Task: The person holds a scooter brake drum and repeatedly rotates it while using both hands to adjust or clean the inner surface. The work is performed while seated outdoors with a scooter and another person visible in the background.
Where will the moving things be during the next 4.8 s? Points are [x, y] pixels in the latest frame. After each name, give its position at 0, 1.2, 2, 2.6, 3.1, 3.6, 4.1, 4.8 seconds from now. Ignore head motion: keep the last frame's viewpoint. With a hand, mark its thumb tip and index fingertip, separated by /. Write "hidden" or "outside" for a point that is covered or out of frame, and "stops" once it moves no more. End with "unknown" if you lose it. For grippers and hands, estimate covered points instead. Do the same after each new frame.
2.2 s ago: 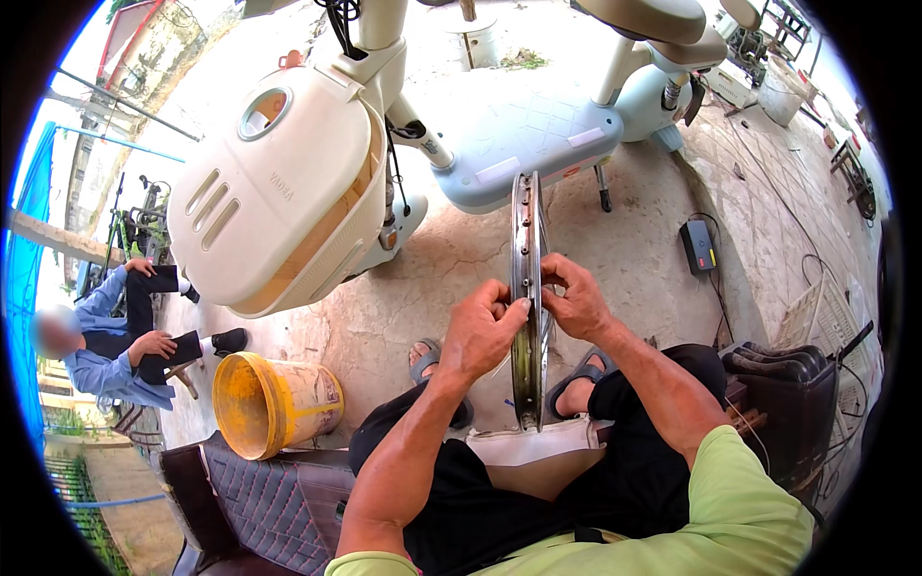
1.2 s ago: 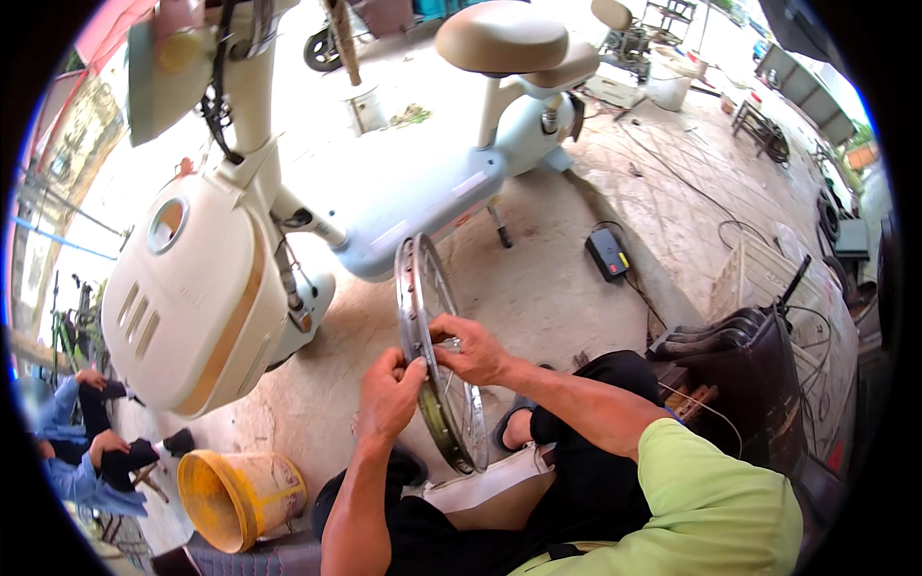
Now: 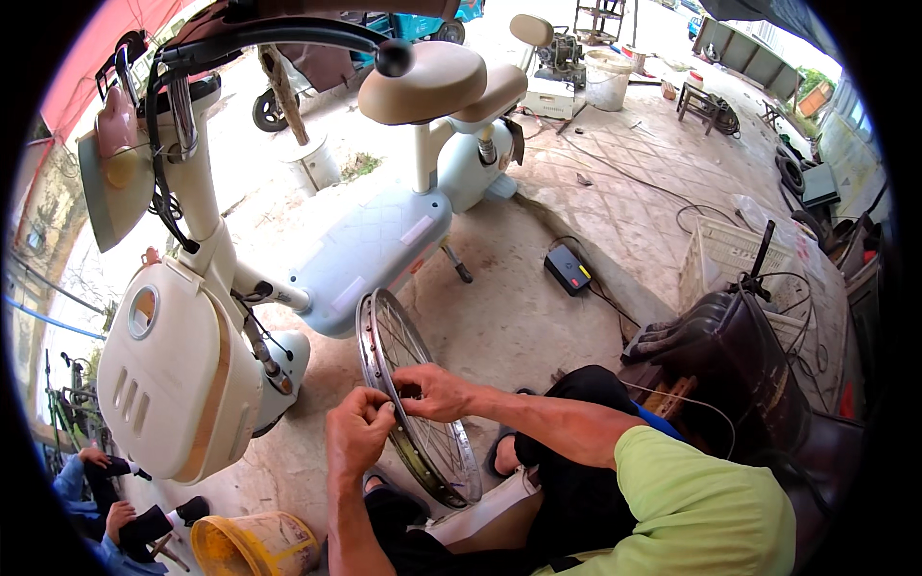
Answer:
silver spoked wheel rim: [418, 397] [395, 409] [411, 409] stops
left hand: [388, 406]/[384, 404] [366, 376]/[372, 382] [386, 371]/[385, 377] [385, 373]/[373, 361] [385, 374]/[376, 362] [386, 376]/[377, 365] [383, 378]/[375, 369] [377, 382]/[370, 372]
right hand: [396, 407]/[388, 395] [403, 403]/[387, 391] [404, 368]/[404, 365] [407, 379]/[405, 371] [404, 381]/[403, 373] [402, 383]/[402, 378] [400, 388]/[398, 380] [396, 388]/[391, 382]

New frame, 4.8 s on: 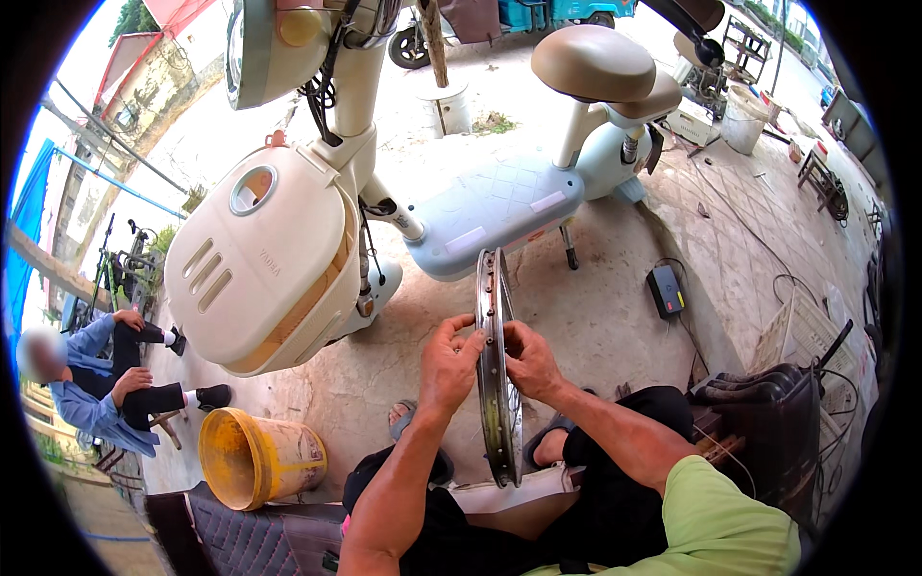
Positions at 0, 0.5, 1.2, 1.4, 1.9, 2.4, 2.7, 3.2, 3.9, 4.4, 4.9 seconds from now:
left hand: [480, 333]/[474, 320] [483, 333]/[476, 320] [484, 334]/[477, 322] [485, 335]/[477, 323] [484, 334]/[477, 324] [483, 336]/[475, 324] [481, 335]/[474, 324] [481, 334]/[474, 325] [481, 334]/[474, 325] [478, 335]/[475, 326] [491, 353]/[498, 337]

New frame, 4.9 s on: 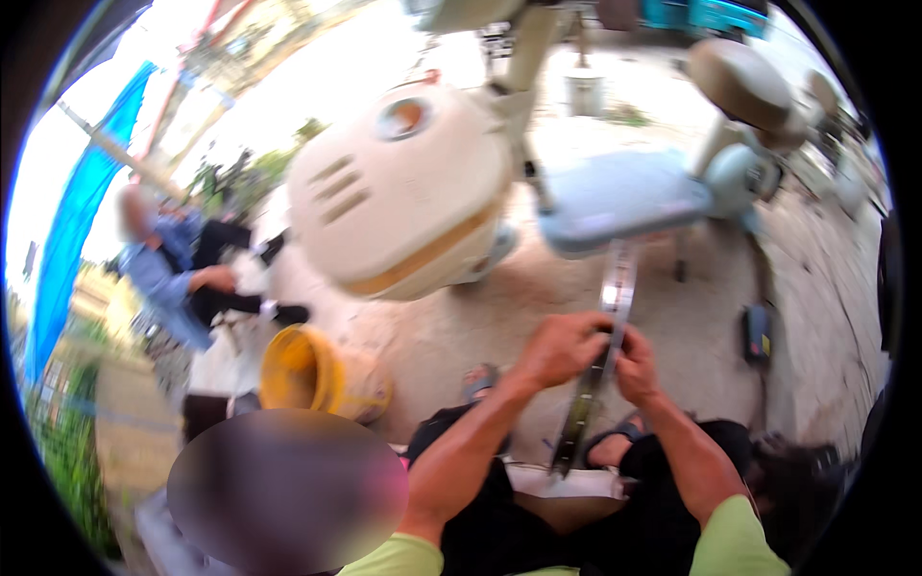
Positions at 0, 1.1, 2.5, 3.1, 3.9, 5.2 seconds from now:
silver spoked wheel rim: [598, 360] [587, 376] [593, 372] [602, 378] [592, 379] [597, 374]
left hand: [601, 338]/[610, 324] [596, 349]/[601, 341] [600, 356]/[600, 347] [610, 359]/[612, 351] [605, 359]/[608, 352] [603, 356]/[605, 344]

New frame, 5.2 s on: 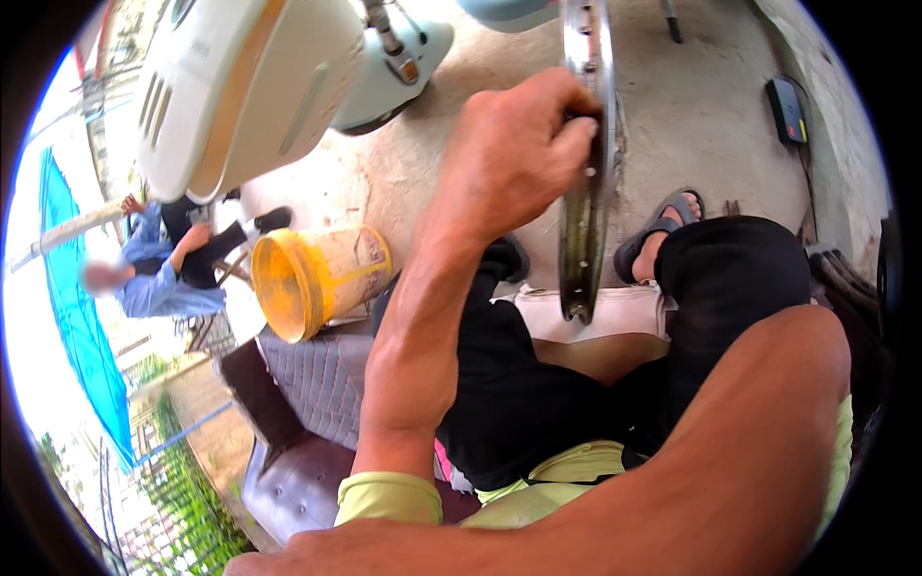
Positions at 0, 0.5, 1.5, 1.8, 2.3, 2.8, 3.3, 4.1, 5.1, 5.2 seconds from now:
silver spoked wheel rim: [588, 156] [597, 165] [572, 159] [573, 155] [567, 159] [551, 151] [566, 148] [579, 137] [567, 147] [568, 149]
left hand: [586, 123]/[584, 104] [594, 125]/[590, 110] [580, 133]/[582, 124] [606, 157]/[600, 136] [570, 128]/[570, 118] [547, 112]/[546, 104] [564, 102]/[560, 96] [550, 120]/[544, 103] [558, 105]/[555, 99] [560, 104]/[556, 99]

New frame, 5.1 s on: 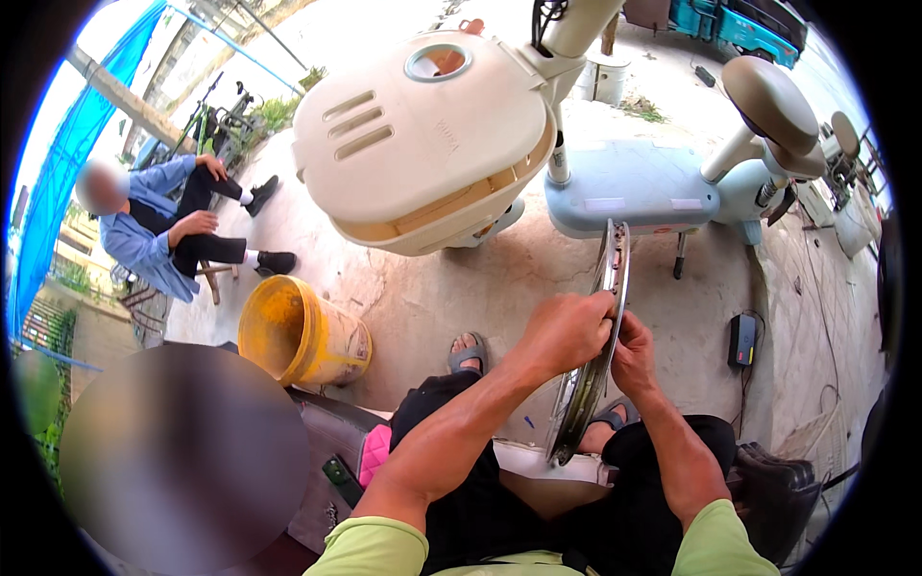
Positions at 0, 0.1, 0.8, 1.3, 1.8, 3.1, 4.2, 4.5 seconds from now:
left hand: [605, 321]/[603, 316] [607, 321]/[603, 316] [608, 321]/[605, 316] [564, 257]/[576, 272] [589, 291]/[581, 302] [614, 305]/[600, 311] stops
right hand: [602, 326]/[597, 314] [604, 326]/[600, 315] [610, 327]/[604, 312] [600, 328]/[592, 319] [595, 331]/[590, 321] [621, 311]/[622, 307] stops

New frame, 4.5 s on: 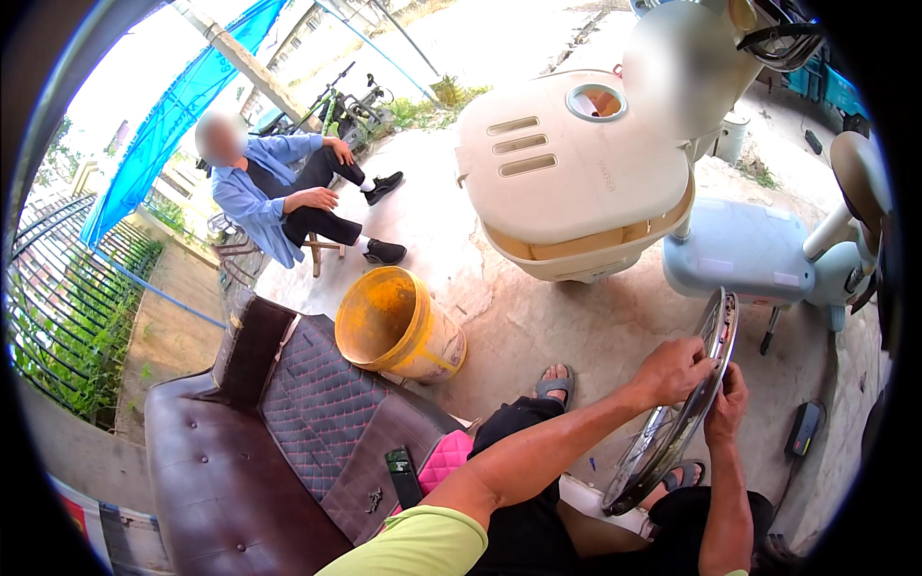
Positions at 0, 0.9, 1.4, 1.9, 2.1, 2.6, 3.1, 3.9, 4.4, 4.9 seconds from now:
left hand: [710, 361]/[696, 364] [707, 363]/[692, 367] [705, 362]/[691, 366] [701, 365]/[687, 369] [702, 366]/[688, 370] [705, 364]/[691, 367] [707, 366]/[695, 366] [711, 368]/[700, 362] [706, 371]/[706, 367] [714, 334]/[713, 333]

